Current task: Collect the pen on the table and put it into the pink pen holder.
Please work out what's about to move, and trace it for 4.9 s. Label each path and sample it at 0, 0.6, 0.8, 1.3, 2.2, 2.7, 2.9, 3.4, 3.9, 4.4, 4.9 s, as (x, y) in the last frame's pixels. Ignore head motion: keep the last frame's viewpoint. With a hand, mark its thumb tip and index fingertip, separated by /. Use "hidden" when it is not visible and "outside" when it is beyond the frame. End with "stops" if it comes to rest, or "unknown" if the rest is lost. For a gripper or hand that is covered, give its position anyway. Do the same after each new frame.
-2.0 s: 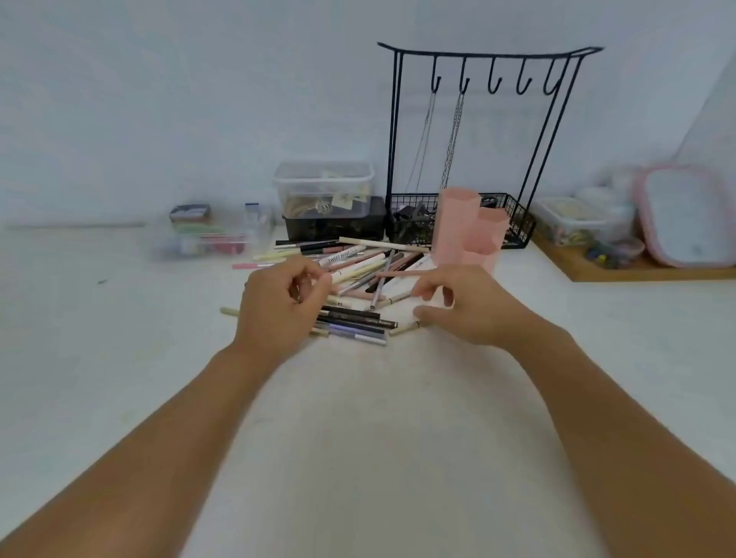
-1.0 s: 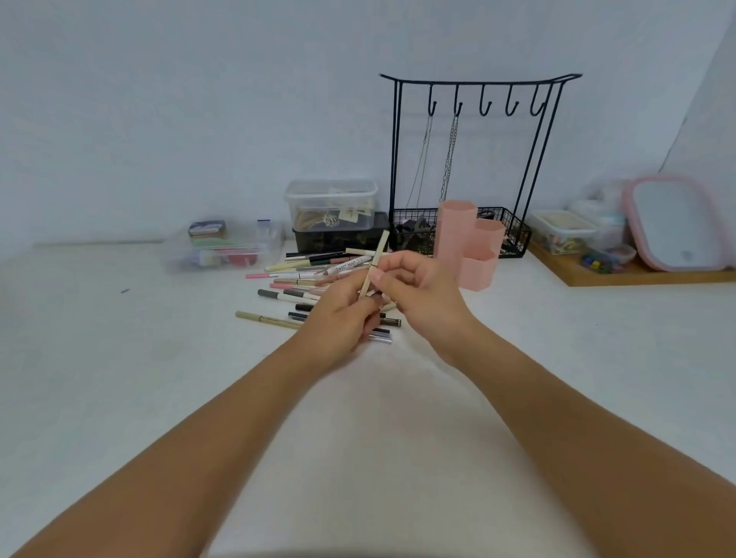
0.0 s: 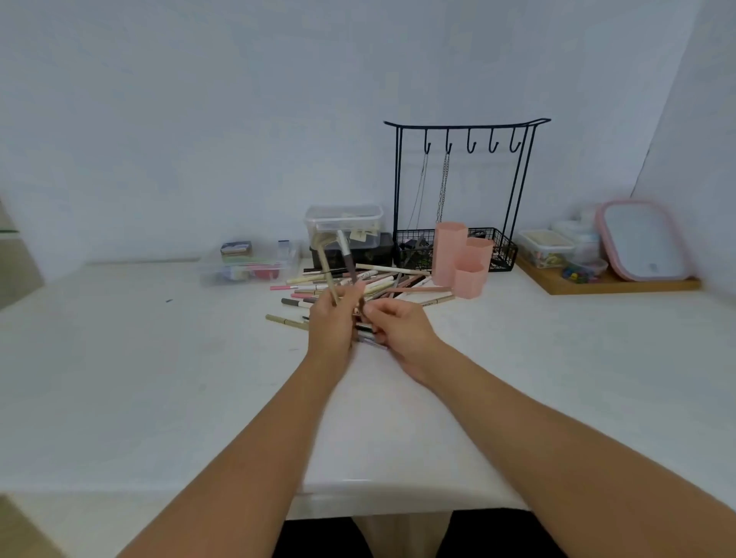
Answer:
beige pen: (328, 276) (313, 264) (327, 272) (314, 263) hidden hidden hidden hidden hidden hidden hidden
dark brown pen: (350, 267) (320, 286) (322, 290) (317, 290) (294, 283) (287, 284) (295, 282) (303, 284) (316, 292) (314, 295) (307, 291)
lavender and white pen: (370, 332) (370, 332) (358, 337) (355, 259) (301, 269) (288, 265) (298, 264) hidden hidden hidden hidden
olive gold pen: (293, 323) (293, 323) (293, 323) (293, 323) (340, 335) (341, 270) (345, 242) (302, 262) (303, 272) (303, 272) (297, 270)
clear pen with purple grip: (352, 329) (352, 329) (352, 329) (352, 329) (352, 329) (352, 329) (352, 329) (352, 329) (352, 329) (356, 331) (347, 276)
bunch of assorted pens: hidden hidden hidden hidden (296, 287) (288, 286) (296, 285) (305, 287) (315, 294) stops
left hand: (362, 283)/(357, 297) (332, 284)/(340, 303) (335, 292)/(333, 313) (350, 285)/(343, 302) (312, 269)/(312, 306) (303, 285)/(311, 298) (322, 271)/(312, 303) (331, 285)/(324, 307) (338, 285)/(337, 318) (341, 289)/(343, 303) (346, 286)/(346, 297)
right hand: (368, 312)/(361, 313) (378, 344)/(387, 337) (380, 345)/(383, 345) (374, 309)/(370, 310) (336, 337)/(335, 325) (376, 297)/(371, 306) (364, 292)/(357, 294) (333, 343)/(335, 348) (357, 336)/(361, 336) (368, 327)/(374, 335) (347, 313)/(345, 321)

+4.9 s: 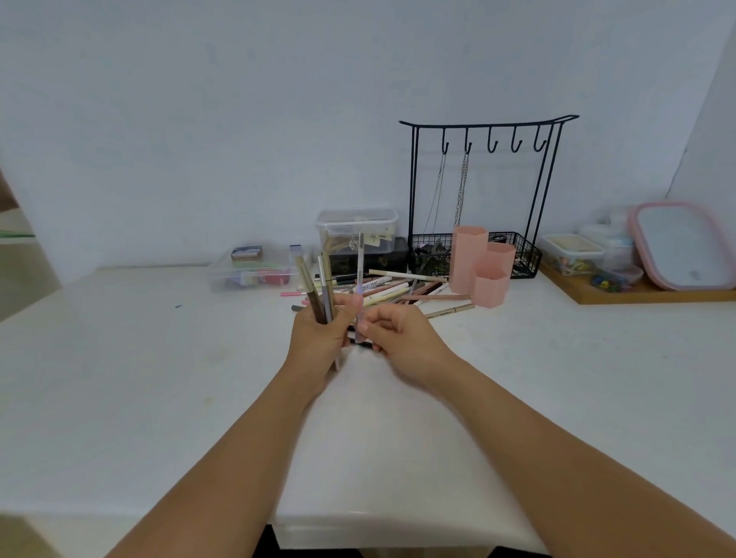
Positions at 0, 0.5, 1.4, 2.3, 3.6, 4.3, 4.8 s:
clear pen with purple grip: (360, 285) (357, 293) (318, 302) hidden hidden hidden hidden
navy blue pen: (363, 344) (372, 323) (386, 290) (322, 305) (324, 298) hidden hidden
black pen: (357, 333) (357, 333) (357, 333) (363, 331) (335, 309) (328, 293) hidden
cream pen with tan cap: (446, 312) (446, 312) (446, 312) (446, 312) (446, 312) (424, 334) (354, 318)
left hand: (359, 296)/(359, 308) (370, 313)/(371, 317) (342, 290)/(345, 312) (345, 290)/(343, 314) (356, 291)/(343, 325) (345, 286)/(340, 317) (370, 303)/(359, 308)
right hand: (359, 324)/(357, 334) (357, 342)/(351, 340) (391, 312)/(389, 320) (370, 329)/(370, 324) (347, 351)/(346, 352) (445, 327)/(434, 327) (361, 331)/(354, 316)

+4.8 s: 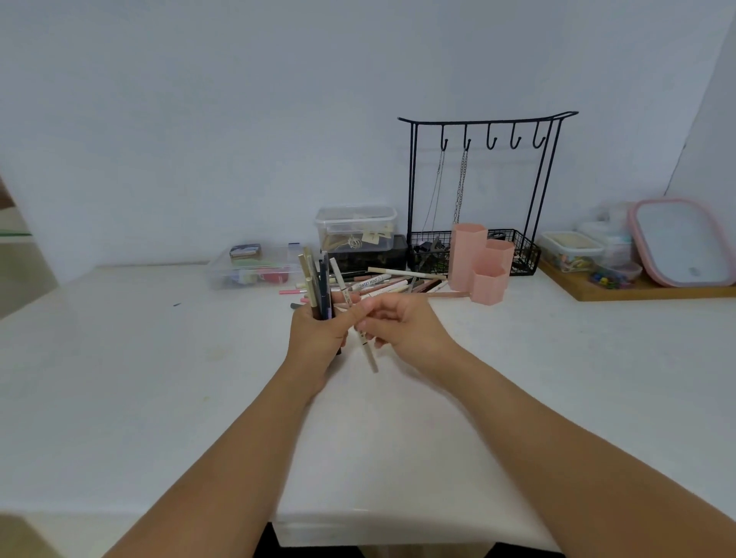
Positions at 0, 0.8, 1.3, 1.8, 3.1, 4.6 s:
cream pen with tan cap: (353, 314) (332, 316) hidden hidden hidden hidden
gray and clear pen: (408, 294) (407, 291) (386, 273) (344, 309) hidden hidden
dusty pink pen: (442, 295) (442, 295) (442, 295) (442, 295) (413, 286) hidden
left hand: (369, 300)/(359, 305) (356, 288)/(344, 314) (349, 287)/(345, 307) (363, 296)/(353, 312) (359, 288)/(355, 316) (333, 285)/(330, 306)
right hand: (360, 328)/(353, 313) (401, 317)/(397, 318) (375, 320)/(388, 309) (353, 359)/(360, 339) (410, 291)/(405, 290) (414, 322)/(405, 318)

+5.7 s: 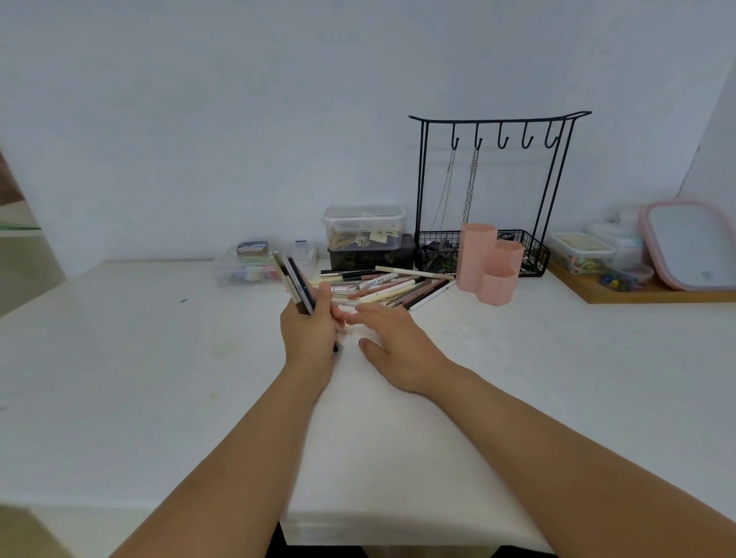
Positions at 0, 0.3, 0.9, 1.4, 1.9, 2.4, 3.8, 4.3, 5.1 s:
white marker with gray cap: (345, 325) (338, 327) (371, 335) (354, 295) (332, 284) (327, 286) hidden hidden hidden
white marker with gray cap: hidden (358, 310) (358, 310) (361, 313) (363, 315) (366, 318) (344, 300) hidden hidden
slim white pen: (432, 296) (432, 296) (432, 296) (432, 296) (432, 296) (432, 296) (432, 296) (432, 296) (399, 275)
bunch of assorted pens: (304, 297) (293, 297) (319, 296) (314, 296) (323, 299) (318, 298) (329, 300) stops
left hand: (322, 283)/(332, 301) (311, 288)/(317, 307) (350, 289)/(348, 302) (354, 284)/(346, 300) (354, 285)/(354, 309) (348, 283)/(343, 310) (360, 296)/(356, 309) (360, 291)/(350, 314) (366, 286)/(359, 303)
right hand: (363, 342)/(346, 325) (361, 347)/(347, 334) (394, 339)/(395, 340) (361, 328)/(358, 324) (369, 329)/(367, 322) (386, 330)/(384, 333) (380, 326)/(377, 315) (413, 322)/(413, 304) (405, 298)/(414, 281)

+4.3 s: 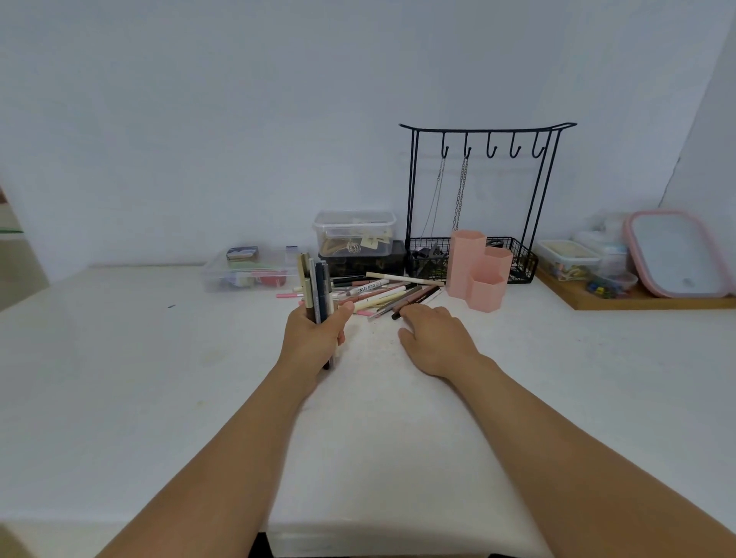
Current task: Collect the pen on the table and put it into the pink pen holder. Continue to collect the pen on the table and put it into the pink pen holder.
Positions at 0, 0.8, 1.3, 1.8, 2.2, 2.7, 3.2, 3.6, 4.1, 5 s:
pink pen holder: (478, 270) (478, 270) (478, 270) (479, 266) (458, 301) (475, 298) stops
slim white pen: (430, 297) (389, 281) (349, 328) (344, 306) hidden hidden hidden hidden hidden hidden
bunch of assorted pens: (319, 306) (318, 306) (332, 311) (332, 309) (338, 307) (372, 311) (406, 304) (558, 233) (498, 260) (514, 269)
left hand: (351, 297)/(340, 320) (356, 293)/(349, 309) (365, 306)/(358, 317) (363, 299)/(355, 324) (370, 303)/(363, 331) (386, 327)/(394, 324) (418, 367)/(398, 341) (410, 351)/(390, 341) (406, 346)/(389, 340) (353, 321)/(343, 318)
right hand: (403, 328)/(403, 310) (395, 305)/(405, 287) (352, 348)/(355, 323) (481, 306)/(479, 280) (456, 323)/(453, 318) (334, 319)/(346, 311) (383, 291)/(385, 308) (541, 210)/(551, 217) (477, 246)/(482, 254) (397, 325)/(409, 302)

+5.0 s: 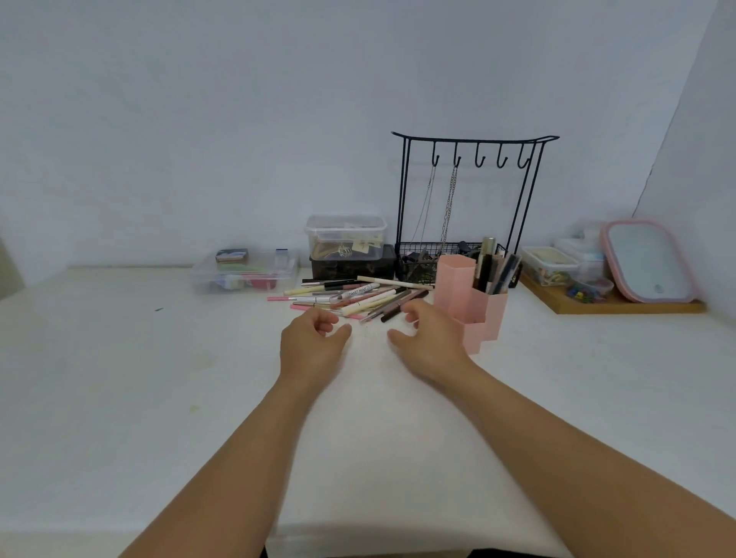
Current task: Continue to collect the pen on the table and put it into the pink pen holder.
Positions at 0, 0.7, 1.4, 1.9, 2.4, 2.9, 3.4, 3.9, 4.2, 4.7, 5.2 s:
black marker pen: (401, 308) (401, 308) (393, 318) (389, 333) (387, 300) (325, 307) (285, 297) (330, 293) (313, 289) (313, 292) (328, 291)
white pen with pink cap: hidden hidden (355, 341) (355, 341) (355, 341) (355, 341) (341, 314) (330, 286) (310, 279) (303, 278) (300, 284)
gray and silver pen: hidden hidden hidden hidden (374, 338) (374, 338) (374, 338) (374, 338) (374, 338) (385, 334) (382, 291)
left hand: (346, 325)/(336, 322) (349, 327)/(341, 321) (342, 334)/(312, 309) (331, 337)/(323, 316) (344, 325)/(327, 308) (318, 294)/(335, 305) (304, 311)/(309, 308) (341, 300)/(349, 311) (321, 298)/(331, 310) (322, 298)/(325, 314) (341, 294)/(332, 315)
right hand: (390, 328)/(401, 306) (388, 312)/(393, 273) (379, 325)/(368, 304) (403, 329)/(397, 322) (399, 308)/(395, 306) (360, 326)/(360, 311) (375, 330)/(378, 338) (338, 345)/(336, 341) (394, 321)/(391, 312) (408, 330)/(410, 329) (386, 309)/(386, 321)

